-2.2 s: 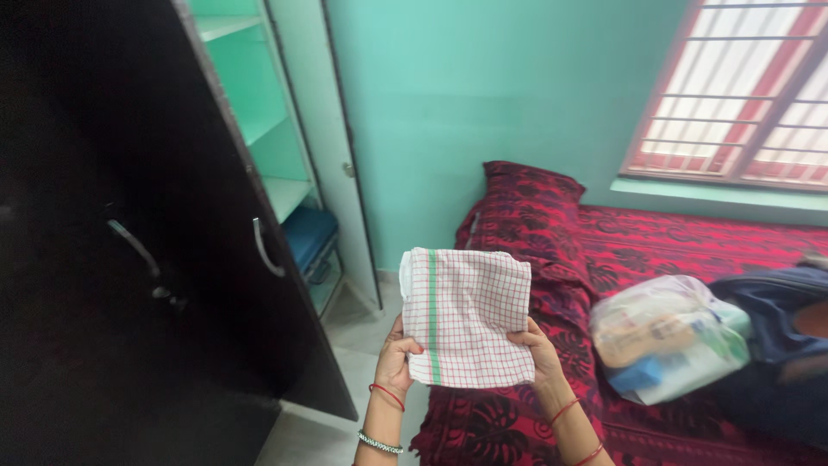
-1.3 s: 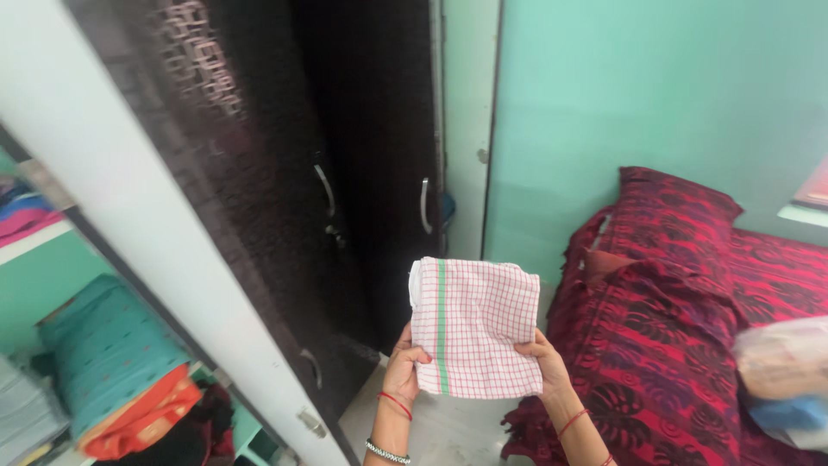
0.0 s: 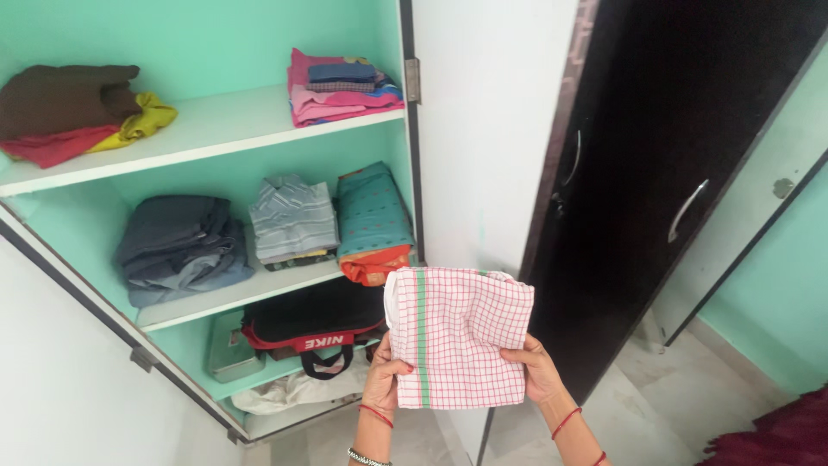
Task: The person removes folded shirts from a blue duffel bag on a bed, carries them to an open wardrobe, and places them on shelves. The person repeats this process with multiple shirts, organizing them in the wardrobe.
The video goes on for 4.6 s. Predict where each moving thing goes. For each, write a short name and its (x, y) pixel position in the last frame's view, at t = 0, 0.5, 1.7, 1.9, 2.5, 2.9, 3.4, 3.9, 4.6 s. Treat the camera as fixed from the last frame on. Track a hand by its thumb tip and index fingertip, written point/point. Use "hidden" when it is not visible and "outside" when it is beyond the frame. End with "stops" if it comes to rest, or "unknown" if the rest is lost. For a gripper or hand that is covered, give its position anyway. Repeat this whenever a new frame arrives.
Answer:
folded red-and-white checked cloth with green stripe: (458, 338) (396, 307) (364, 219) (361, 208) (376, 221) (374, 219) (364, 215) stops
left hand: (409, 370)/(407, 328) (354, 340)/(352, 299) (335, 245)/(333, 221) (336, 231)/(334, 204) (359, 240)/(347, 216) (367, 242)/(367, 229) (341, 219)/(356, 211) (315, 226)/(332, 213) (269, 214)/(291, 200)
right hand: (504, 353)/(499, 332) (440, 320)/(439, 296) (397, 228)/(401, 212) (393, 213)/(398, 201) (405, 226)/(401, 215) (400, 227)/(397, 217) (396, 210)/(393, 207) (384, 204)/(380, 200) (352, 194)/(345, 191)

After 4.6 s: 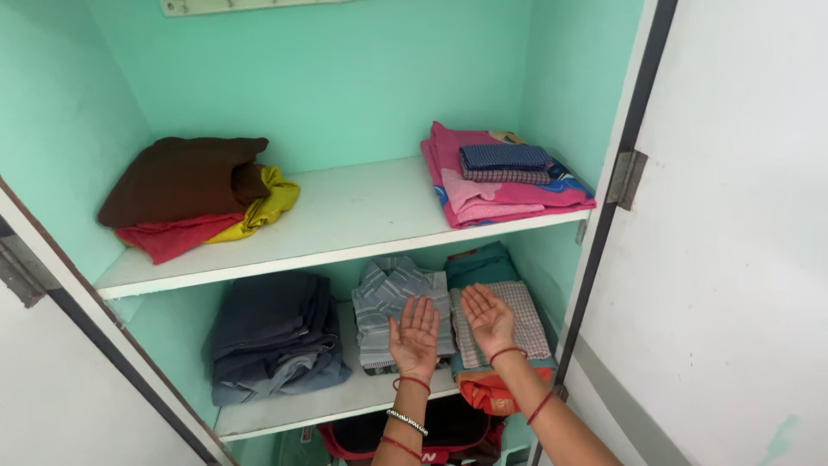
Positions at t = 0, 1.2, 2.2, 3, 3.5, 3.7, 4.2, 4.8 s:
left hand: (389, 315)/(413, 297) (310, 342)/(332, 316) (226, 344)/(252, 317) (211, 346)/(236, 319) (233, 322)/(255, 298) (248, 313)/(270, 289) (300, 301)/(322, 279) (356, 289)/(379, 271)
right hand: (488, 294)/(475, 286) (411, 300)/(393, 298) (326, 304)/(311, 304) (313, 303)/(299, 304) (328, 292)/(315, 291) (345, 290)/(331, 286) (393, 284)/(379, 281) (443, 277)/(428, 271)

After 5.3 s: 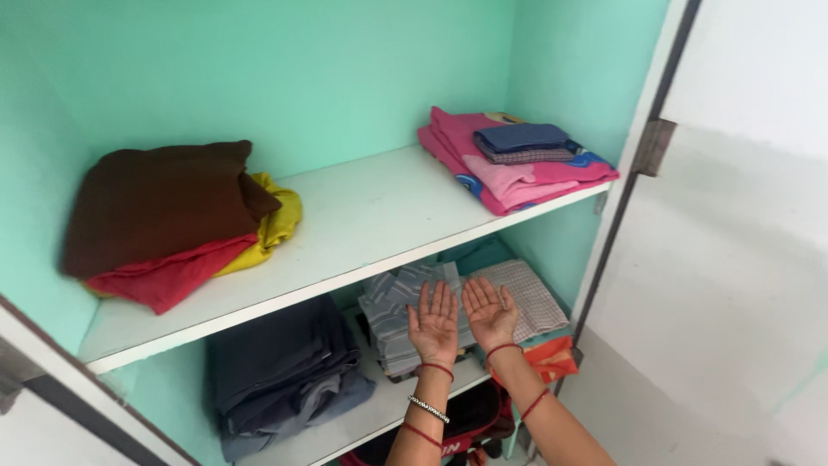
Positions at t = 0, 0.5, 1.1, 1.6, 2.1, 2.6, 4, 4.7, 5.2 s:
left hand: (408, 304)/(428, 282) (462, 307)/(482, 287) (522, 308)/(543, 286) (574, 326)/(598, 307) (634, 348)/(665, 331) (691, 381)/(717, 362) outside outside outside
right hand: (503, 286)/(480, 278) (566, 298)/(538, 288) (631, 302)/(598, 288) (701, 337)/(663, 319) (772, 381)/(729, 357) outside/(796, 386) outside outside outside

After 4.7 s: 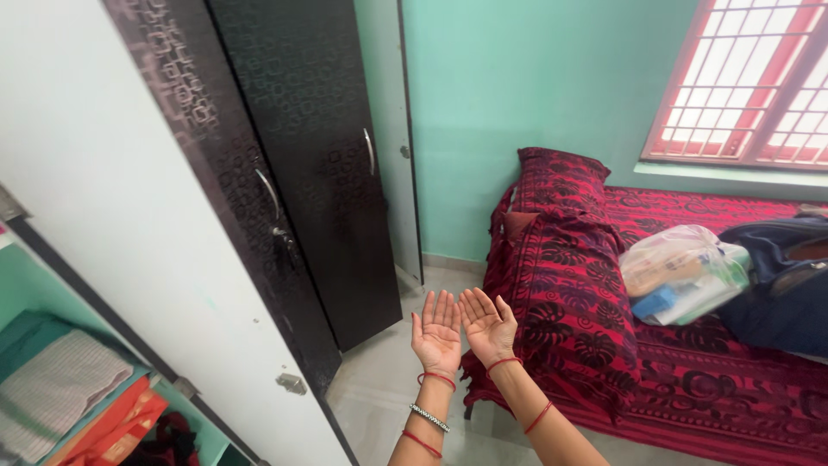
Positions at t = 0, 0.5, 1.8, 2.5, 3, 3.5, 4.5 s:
left hand: (413, 312)/(432, 292) (445, 294)/(465, 278) (565, 266)/(586, 253) (582, 254)/(603, 240) (632, 259)/(650, 247) (664, 257)/(680, 247) (679, 234)/(696, 225)
right hand: (500, 297)/(478, 289) (530, 291)/(509, 281) (651, 271)/(628, 260) (672, 260)/(648, 247) (725, 263)/(699, 250) (757, 258)/(731, 246) (765, 236)/(743, 226)

